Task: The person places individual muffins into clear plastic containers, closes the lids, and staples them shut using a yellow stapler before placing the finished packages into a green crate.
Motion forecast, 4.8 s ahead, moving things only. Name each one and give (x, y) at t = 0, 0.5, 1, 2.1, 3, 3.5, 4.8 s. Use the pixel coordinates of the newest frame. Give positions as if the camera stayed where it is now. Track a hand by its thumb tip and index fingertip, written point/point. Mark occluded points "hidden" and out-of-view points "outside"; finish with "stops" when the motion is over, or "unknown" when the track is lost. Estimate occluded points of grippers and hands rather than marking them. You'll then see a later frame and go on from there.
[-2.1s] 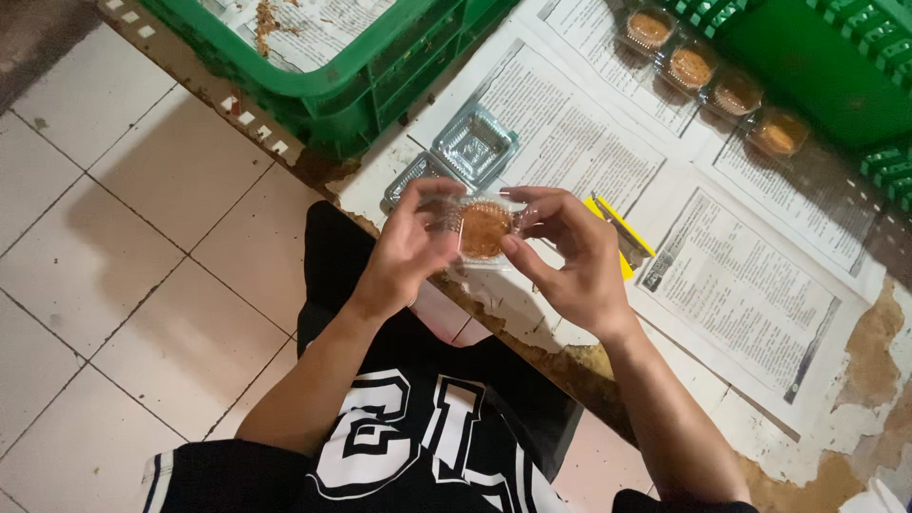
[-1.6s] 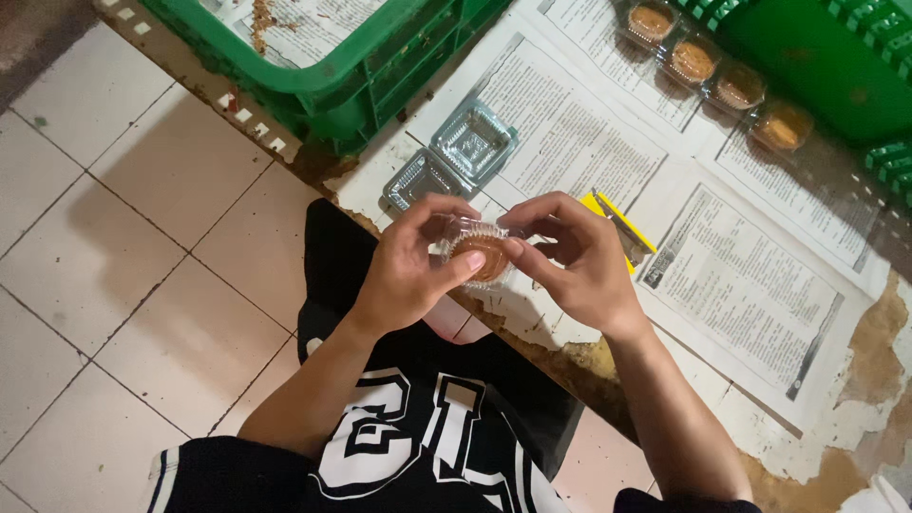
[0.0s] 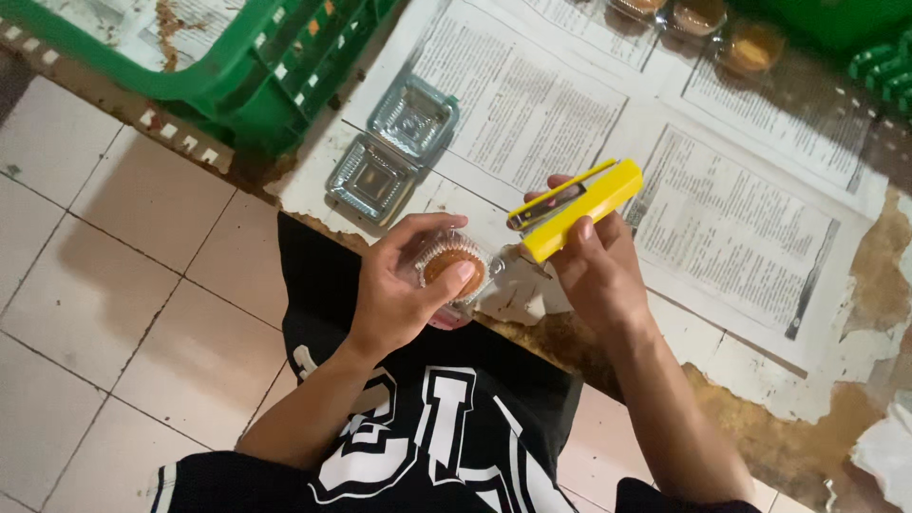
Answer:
yellow stapler: (577, 209) (615, 192) (589, 259) (581, 256) (572, 227) (547, 218) (532, 228)
clear plastic container with muffin: (453, 268) (469, 272) (473, 263) (480, 265) (486, 252) (454, 244) (825, 86)
left hand: (475, 273)/(463, 227) (461, 266)/(478, 230) (494, 276)/(482, 228) (512, 290)/(517, 237) (534, 266)/(514, 234) (485, 246)/(468, 231) (532, 250)/(530, 232)
right hand: (596, 222)/(557, 182) (637, 197)/(585, 178) (545, 306)/(566, 223) (538, 288)/(559, 233) (539, 252)/(549, 220) (526, 236)/(562, 200) (838, 90)/(880, 87)

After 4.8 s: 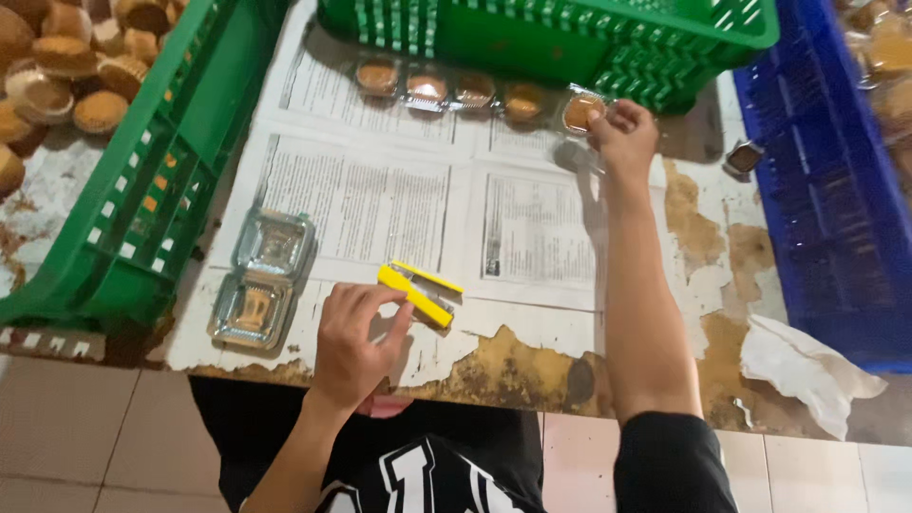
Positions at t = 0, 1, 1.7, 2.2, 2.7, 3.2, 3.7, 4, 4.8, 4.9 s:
clear plastic container with muffin: (581, 113) (563, 107) stops
clear plastic container: hidden hidden (265, 275) (264, 275) (252, 281) (385, 329) (383, 346) (379, 370) (273, 373) (266, 371)
left hand: (413, 312)/(405, 299) (399, 305)/(392, 303) (237, 310)/(211, 303) (231, 311)/(211, 314) (215, 308)/(213, 300) (347, 349)/(326, 360) (341, 350)/(323, 362) (363, 335)/(363, 304) (222, 359)/(231, 333) (217, 359)/(232, 336)
right hand: (590, 112)/(616, 102) (416, 270)/(411, 242) (400, 290)/(397, 262) (401, 286)/(396, 262) (401, 284)/(397, 259) (410, 279)/(414, 269) (406, 279)/(415, 281) (394, 294)/(401, 293) (72, 46)/(54, 29) (93, 39)/(73, 37)

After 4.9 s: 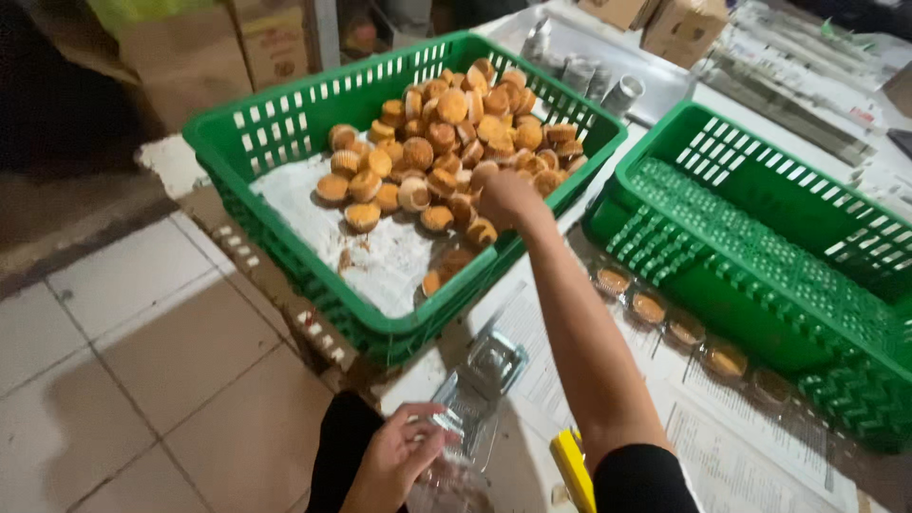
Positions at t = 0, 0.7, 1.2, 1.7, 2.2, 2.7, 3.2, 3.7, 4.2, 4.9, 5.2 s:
clear plastic container: (453, 463) (449, 440) (446, 435) (481, 473) (506, 490) (547, 483) (574, 486) (568, 504) (560, 512) outside (540, 509)
golden muffin in paper cup: hidden hidden (503, 237) (542, 418) (531, 454) (549, 448) (575, 482) (572, 504) (564, 512) outside (544, 510)
left hand: (439, 433)/(443, 417) (433, 412)/(438, 402) (439, 403)/(440, 385) (485, 436)/(480, 400) (505, 452)/(504, 419) (523, 456)/(531, 422) (549, 499)/(555, 439) outside/(559, 468) outside/(562, 488) outside/(557, 509) outside/(563, 498)
right hand: (485, 196)/(471, 187) (452, 205)/(460, 194) (509, 247)/(521, 225) (555, 428)/(556, 386) (549, 457)/(548, 432) outside/(583, 490) (602, 511)/(617, 501) outside/(602, 497) outside/(594, 507) outside/(582, 503) (569, 510)/(570, 508)

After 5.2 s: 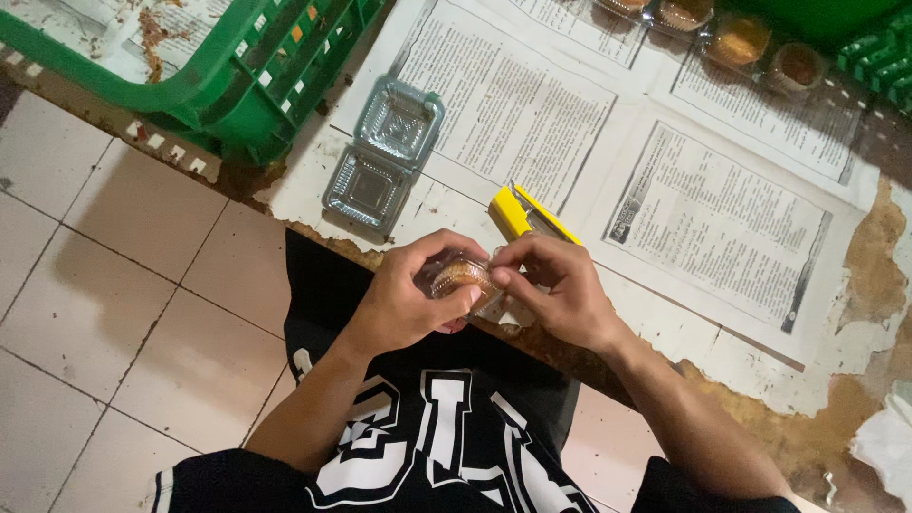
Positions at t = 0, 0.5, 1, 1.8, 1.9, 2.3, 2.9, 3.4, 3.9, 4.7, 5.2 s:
yellow stapler: (529, 224) (529, 224) (529, 224) (529, 224) (529, 224) (529, 224) (529, 224) (529, 224) (531, 225) (568, 240) (569, 252)
clear plastic container: (462, 281) (540, 211) (496, 255) (478, 259) (477, 259) (475, 261) (474, 259) (470, 258) (442, 243) (451, 253) (455, 265)
golden muffin in paper cup: (462, 281) (540, 211) (493, 257) (477, 259) (476, 259) (472, 261) (471, 260) (467, 259) (439, 243) (448, 254) (455, 265)
left hand: (478, 300)/(482, 264) (573, 219)/(571, 188) (514, 264)/(497, 215) (489, 266)/(496, 219) (490, 266)/(494, 218) (498, 268)/(490, 217) (500, 264)/(490, 226) (499, 261)/(485, 226) (466, 238)/(449, 206) (480, 259)/(461, 224) (497, 273)/(475, 235)
right hand: (493, 275)/(496, 272) (578, 205)/(577, 213) (531, 238)/(531, 245) (522, 298)/(517, 245) (514, 305)/(511, 249) (507, 303)/(508, 254) (512, 255)/(513, 256) (508, 254)/(510, 259) (516, 244)/(550, 196) (538, 276)/(544, 207) (537, 289)/(544, 221)

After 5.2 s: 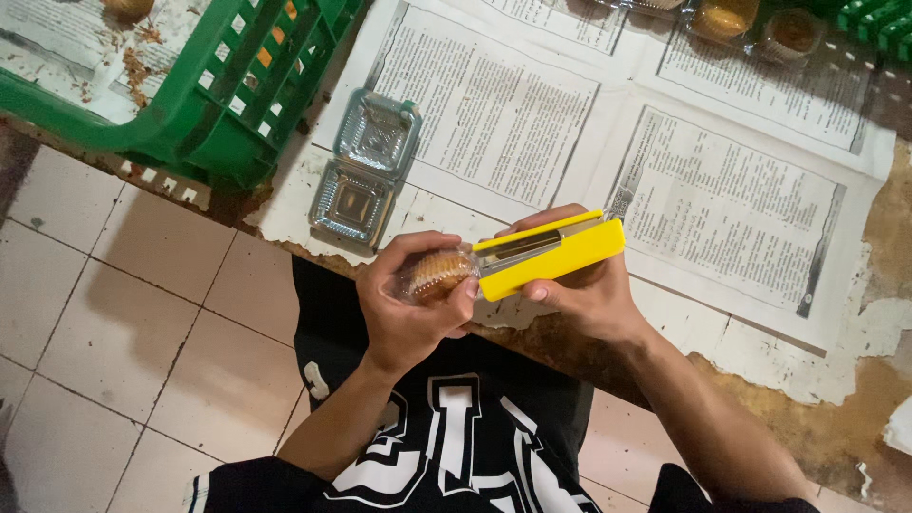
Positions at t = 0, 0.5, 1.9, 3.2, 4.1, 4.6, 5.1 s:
yellow stapler: (550, 254) (555, 251) (517, 242) (511, 251) stops
clear plastic container: (436, 275) (440, 276) (441, 263) (506, 228) (833, 53) (842, 53) (842, 53)
golden muffin in paper cup: (436, 275) (440, 276) (439, 264) (506, 228) (833, 53) (842, 53) (842, 53)
left hand: (479, 280)/(454, 244) (484, 286)/(459, 248) (456, 259)/(448, 216) (512, 250)/(474, 195) (486, 253)/(482, 235) (488, 255)/(479, 259) (328, 206)/(303, 188)
right hand: (521, 294)/(523, 224) (526, 291)/(529, 234) (492, 271)/(522, 213) (533, 246)/(536, 188) (875, 53)/(889, 63) (650, 102)/(664, 88) (430, 162)/(432, 132)

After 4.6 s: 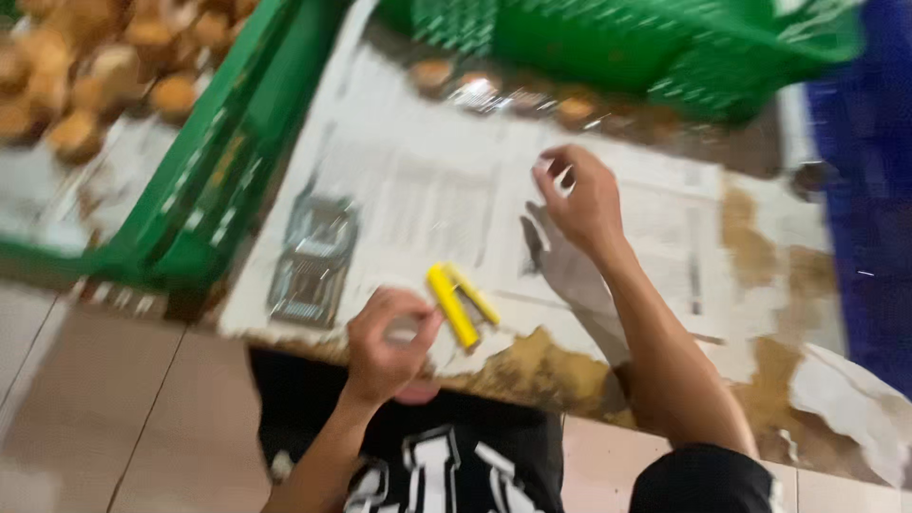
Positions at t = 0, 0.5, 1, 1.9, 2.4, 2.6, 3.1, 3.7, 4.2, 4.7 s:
clear plastic container: (314, 259) (314, 259) (315, 256) (314, 258) (316, 255) (311, 281) (280, 341) (274, 315) (292, 335) (418, 327)
golden muffin in paper cup: hidden hidden hidden hidden hidden hidden hidden (134, 39) (110, 22) (431, 239)
left hand: (433, 309)/(426, 313) (284, 293)/(259, 280) (292, 291)/(271, 281) (292, 289)/(269, 278) (294, 288)/(278, 292) (271, 289)/(279, 261) (238, 320)/(250, 295) (229, 321)/(250, 306) (250, 324)/(259, 297) (384, 287)/(395, 257)
right hand: (537, 170)/(545, 159) (372, 240)/(370, 217) (346, 218)/(342, 202) (350, 206)/(349, 201) (338, 196)/(339, 185) (332, 219)/(330, 201) (151, 62)/(171, 80) (147, 50)/(139, 45) (139, 83)/(105, 9) (431, 279)/(441, 202)

